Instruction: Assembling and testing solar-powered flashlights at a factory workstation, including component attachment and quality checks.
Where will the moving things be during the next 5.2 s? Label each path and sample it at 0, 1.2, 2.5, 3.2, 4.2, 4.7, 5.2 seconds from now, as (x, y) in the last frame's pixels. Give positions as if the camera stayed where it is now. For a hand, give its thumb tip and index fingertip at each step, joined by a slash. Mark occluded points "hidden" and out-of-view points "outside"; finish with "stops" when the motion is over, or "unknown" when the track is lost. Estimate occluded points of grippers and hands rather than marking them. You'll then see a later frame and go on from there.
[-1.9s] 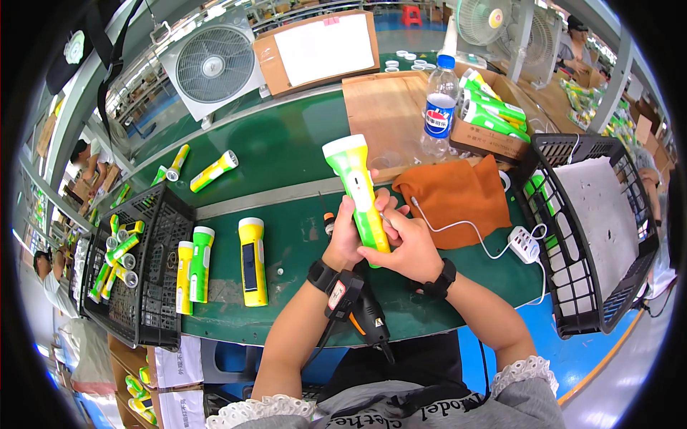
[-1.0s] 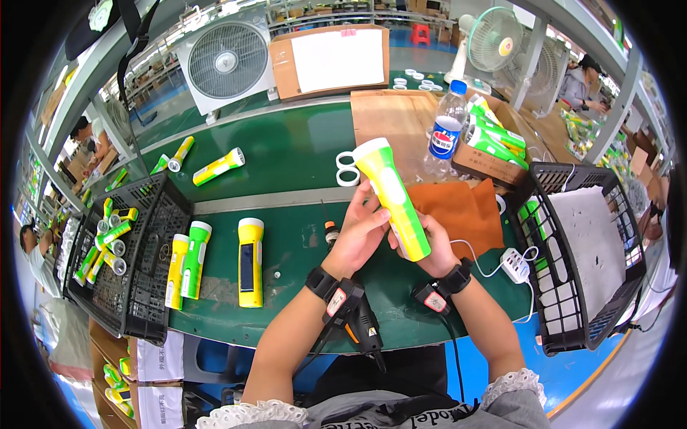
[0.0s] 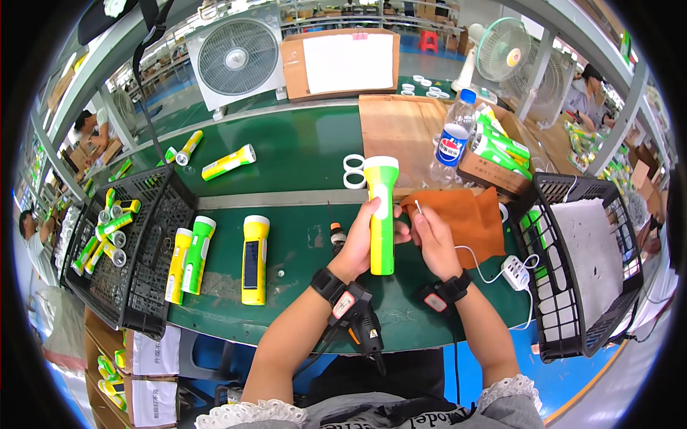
green and yellow solar flashlight: (381, 214) (402, 228) (404, 224) (405, 228) (406, 227) (399, 211) (312, 389)
white charging cable: (467, 248) (465, 255) (449, 249) (446, 250) (448, 251) (438, 249) hidden
left hand: (380, 199)/(394, 201) (414, 222)/(399, 184) (415, 243)/(396, 184) (414, 244)/(408, 185) (420, 240)/(399, 180) (417, 227)/(366, 164) (313, 383)/(278, 365)
right hand: (415, 219)/(410, 219) (434, 217)/(434, 213) (440, 202)/(432, 191) (435, 198)/(434, 194) (438, 201)/(436, 195) (420, 192)/(431, 205) (413, 271)/(417, 265)

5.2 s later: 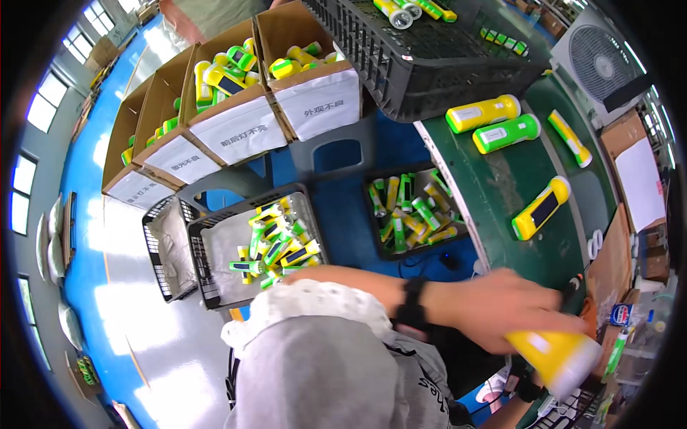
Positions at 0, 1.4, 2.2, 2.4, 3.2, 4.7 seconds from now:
green and yellow solar flashlight: (570, 138) (570, 138) (617, 214) (607, 283) (590, 301) (585, 303)
white charging cable: hidden (569, 359) (569, 359) (569, 359) (569, 359) (585, 373)
left hand: (531, 344)/(575, 326) (460, 298)/(454, 309) (628, 218)/(616, 216) (613, 278)/(604, 282) (601, 288)/(593, 289) (598, 296)/(591, 297)
right hand: (554, 332)/(556, 332) (597, 271)/(593, 272) (588, 312)/(593, 305) (582, 308)/(598, 297) (569, 319)/(572, 322) (585, 324)/(596, 314)

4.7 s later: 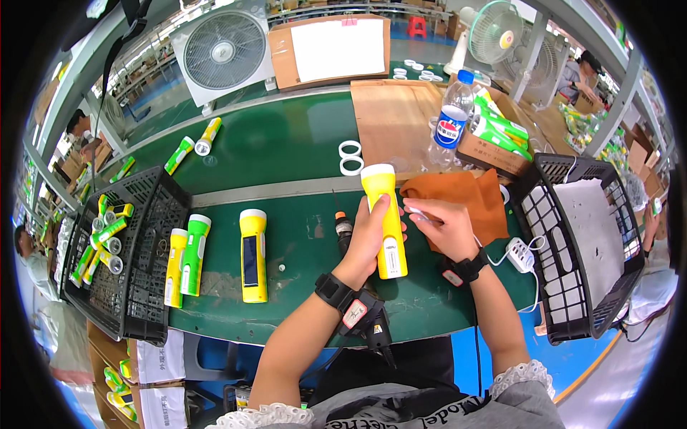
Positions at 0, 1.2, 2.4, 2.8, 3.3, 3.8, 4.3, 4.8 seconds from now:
green and yellow solar flashlight: (384, 221) (407, 218) (386, 206) (389, 206) (393, 189) (397, 196) (404, 189) (369, 203)
white charging cable: (478, 240) (495, 257) (477, 235) stops
thin metal pick tool: hidden (436, 212) (414, 235) (422, 249) (430, 222) (436, 198) (456, 206) (443, 227)
left hand: (386, 195)/(391, 198) (419, 220)/(398, 185) (390, 218)/(393, 190) (378, 194)/(398, 189) (392, 203)/(384, 178) (379, 193)/(395, 182) (392, 203)/(393, 177) (350, 193)/(381, 174)
right hand: (417, 219)/(409, 202) (427, 210)/(426, 204) (412, 237)/(427, 238) (400, 259)/(420, 241) (407, 241)/(428, 216) (400, 229)/(420, 202) (416, 219)/(448, 221) (401, 246)/(437, 236)

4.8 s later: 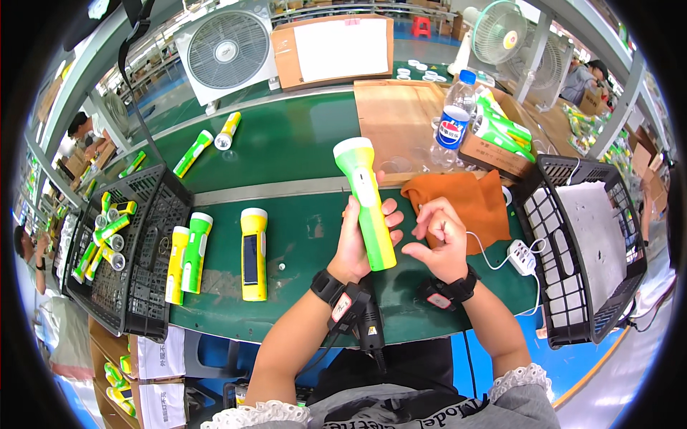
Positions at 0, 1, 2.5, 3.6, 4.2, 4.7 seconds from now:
green and yellow solar flashlight: (366, 204) (564, 171) hidden hidden hidden hidden
green and yellow solar flashlight: (228, 130) (228, 130) (350, 149) (388, 208) (369, 206) (381, 205)
white charging cable: (474, 235) (468, 232) (467, 234) (467, 234) (467, 234) (442, 237)
left hand: (348, 193)/(381, 175) (426, 223)/(433, 223) (350, 128)/(347, 113) (392, 180)/(396, 186) (367, 179)/(376, 172) (383, 180)/(390, 181)
right hand: (399, 248)/(436, 237) (562, 196)/(575, 190) (452, 236)/(463, 210) (396, 251)/(402, 247) (407, 276)/(405, 236) (425, 211)/(433, 205)

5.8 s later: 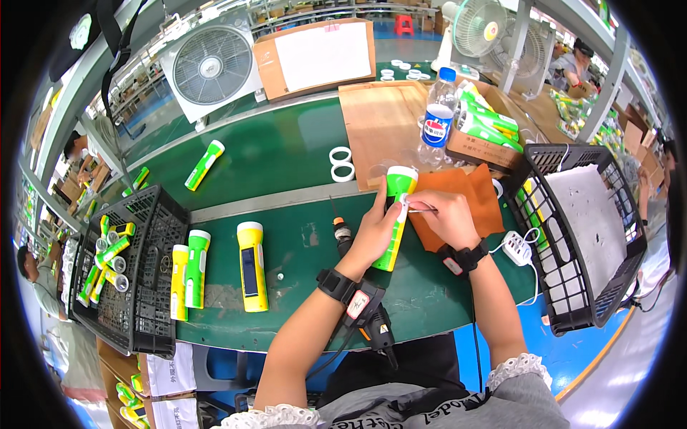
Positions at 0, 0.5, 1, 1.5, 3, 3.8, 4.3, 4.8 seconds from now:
green and yellow solar flashlight: (394, 218) (394, 213) (379, 207) (388, 214) (400, 205) (401, 203) (402, 196) (368, 195)
white charging cable: (483, 249) (478, 235) (431, 234) (474, 247) (458, 229) (458, 231) (453, 232) (465, 231)
thin metal pick tool: (422, 210) (425, 210) hidden hidden hidden hidden (438, 188) (397, 199)
left hand: (399, 203)/(382, 178) (393, 198)/(382, 180) (364, 186)/(393, 190) (402, 201)/(399, 191) (413, 224)/(412, 193) (418, 228)/(394, 172) (415, 224)/(392, 171) (355, 186)/(381, 178)
right hand: (417, 205)/(414, 199) (418, 202)/(414, 198) (421, 198)/(422, 200) (419, 205)/(410, 196) (434, 189)/(438, 184) (439, 184)/(430, 177) (423, 180)/(430, 197) (371, 242)/(387, 205)

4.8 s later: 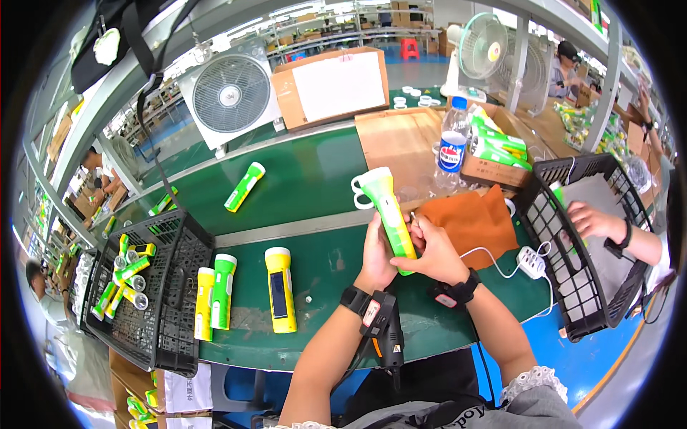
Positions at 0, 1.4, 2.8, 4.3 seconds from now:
green and yellow solar flashlight: (390, 219) (388, 222) (498, 105) (490, 117)
green and yellow solar flashlight: (245, 187) (245, 187) (245, 187) (403, 227)
thin metal pick tool: (416, 221) (431, 217) hidden hidden
left hand: (377, 210)/(401, 202) (376, 212)/(389, 198) (445, 254)/(445, 252) (394, 209)/(406, 212)
right hand: (394, 262)/(408, 227) (409, 249)/(427, 233) (507, 122)/(512, 101) (422, 248)/(413, 217)

